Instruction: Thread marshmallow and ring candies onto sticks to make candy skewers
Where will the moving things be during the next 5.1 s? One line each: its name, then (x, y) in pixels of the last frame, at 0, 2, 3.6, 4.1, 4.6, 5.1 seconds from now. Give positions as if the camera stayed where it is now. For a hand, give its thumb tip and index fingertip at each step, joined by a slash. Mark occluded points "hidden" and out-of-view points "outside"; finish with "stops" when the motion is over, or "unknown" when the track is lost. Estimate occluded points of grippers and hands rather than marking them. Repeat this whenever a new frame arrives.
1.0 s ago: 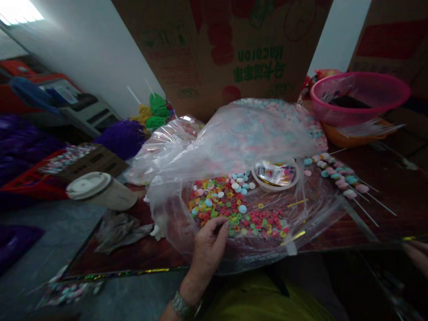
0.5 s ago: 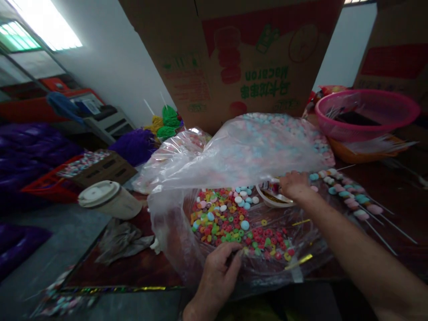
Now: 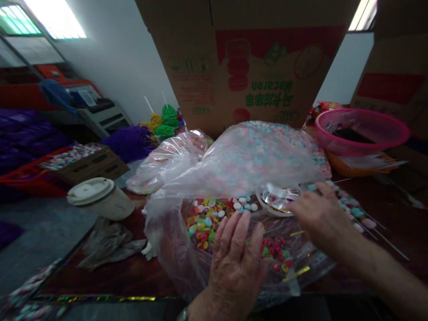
pastel marshmallow candy skewer: (352, 221) hidden (271, 255) (270, 258) (275, 256) (231, 246)
clear candy sleeve with pink print: (282, 204) hidden (252, 262) (256, 257) (274, 258) (222, 242)

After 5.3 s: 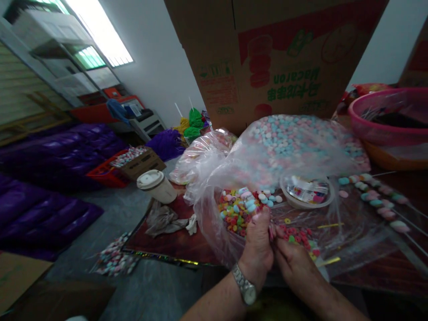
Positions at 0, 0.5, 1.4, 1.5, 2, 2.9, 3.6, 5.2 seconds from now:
pastel marshmallow candy skewer: (259, 217) (265, 218) (270, 258) (260, 259) (261, 252) (262, 240) (261, 255) (349, 232)
clear candy sleeve with pink print: (255, 211) (265, 218) (269, 261) (259, 262) (260, 255) (262, 243) (260, 259) (349, 232)
gold twist tie: hidden hidden hidden hidden hidden (302, 187) (265, 230) hidden
left hand: (264, 206)/(265, 221) (264, 237)/(264, 223) (280, 241)/(278, 252) (274, 237)/(278, 255) (274, 262)/(276, 260) (268, 226)/(264, 240) (264, 235)/(264, 248) (316, 285)/(313, 274)
right hand: (273, 247)/(265, 250) (288, 238)/(292, 252) (284, 230)/(281, 238) (294, 225)/(284, 218) (277, 270)/(282, 283) (304, 186)/(306, 191) (263, 233)/(269, 244) (344, 246)/(336, 246)

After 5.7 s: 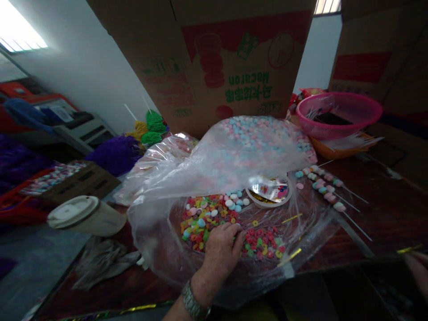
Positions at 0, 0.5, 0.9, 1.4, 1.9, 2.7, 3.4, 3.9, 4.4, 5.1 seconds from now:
pastel marshmallow candy skewer: (330, 197) (330, 197) (330, 197) (330, 197) (330, 197) (332, 199) (290, 241) (280, 235) (277, 245) (278, 251)
clear candy sleeve with pink print: hidden (263, 190) (274, 178) (265, 222) (262, 240) (255, 232) (257, 244) (256, 240) (259, 246) (258, 249)
left hand: (244, 234)/(245, 236) (230, 256)/(235, 257) (239, 235)/(241, 222) (264, 229)/(262, 242) (264, 248)/(259, 253) (240, 241)/(247, 246) (243, 241)/(240, 250) (248, 237)/(247, 249) (252, 250)/(244, 240) (263, 263)/(253, 255)

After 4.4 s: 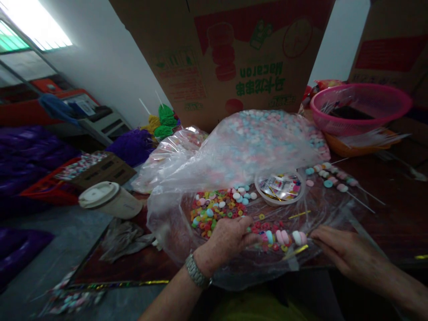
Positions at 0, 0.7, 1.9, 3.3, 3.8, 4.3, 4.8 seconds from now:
pastel marshmallow candy skewer: (282, 237) (283, 243) (252, 248) (269, 213) (269, 213) (276, 213) (296, 217)
clear candy sleeve with pink print: (263, 237) (263, 240) (235, 209) (231, 216) (255, 239) (255, 237) (243, 228)
left hand: (257, 240)/(249, 231) (268, 254)/(258, 245) (229, 210)/(236, 215) (228, 218)/(226, 222) (247, 248)/(241, 252) (242, 245)/(245, 248) (225, 234)/(233, 235)

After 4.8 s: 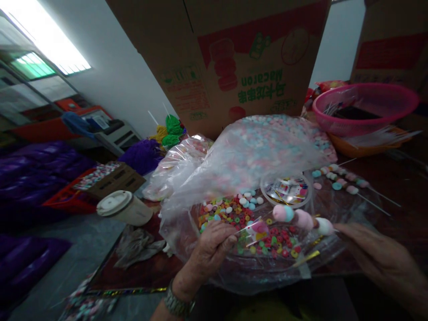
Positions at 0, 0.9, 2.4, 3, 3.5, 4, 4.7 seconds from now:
pastel marshmallow candy skewer: (304, 220) (277, 243) (254, 239) (251, 237) (253, 235) (260, 232) (247, 233)
clear candy sleeve with pink print: (251, 232) (263, 242) (239, 221) (240, 223) (243, 222) (246, 224) (246, 229)
left hand: (234, 238)/(242, 239) (256, 229)/(253, 228) (237, 204)/(240, 204) (226, 202)/(235, 210) (229, 203)/(244, 214) (237, 205)/(248, 214) (245, 203)/(245, 212)
right hand: (344, 242)/(332, 230) (318, 251)/(305, 252) (279, 262)/(273, 271) (281, 264)/(269, 259) (273, 259)/(268, 269) (298, 251)/(283, 235) (271, 255)/(273, 274)

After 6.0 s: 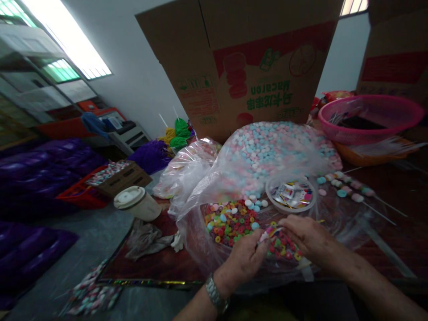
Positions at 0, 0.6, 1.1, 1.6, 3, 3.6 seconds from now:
pastel marshmallow candy skewer: (262, 241) (252, 271) (281, 273) (240, 256) (251, 253) (250, 260)
clear candy sleeve with pink print: (262, 241) (251, 273) (245, 266) (239, 259) (250, 256) (249, 264)
gold twist tie: hidden hidden hidden (281, 193) (260, 230) (255, 230)
left hand: (268, 242)/(272, 245) (269, 246)/(271, 259) (274, 267)/(278, 263) (245, 232)/(245, 241) (254, 233)/(257, 244) (259, 235)/(262, 243)
right hand: (286, 229)/(284, 232) (275, 244)/(260, 236) (283, 266)/(295, 287) (272, 195)/(276, 197) (260, 229)/(263, 208) (259, 236)/(246, 231)

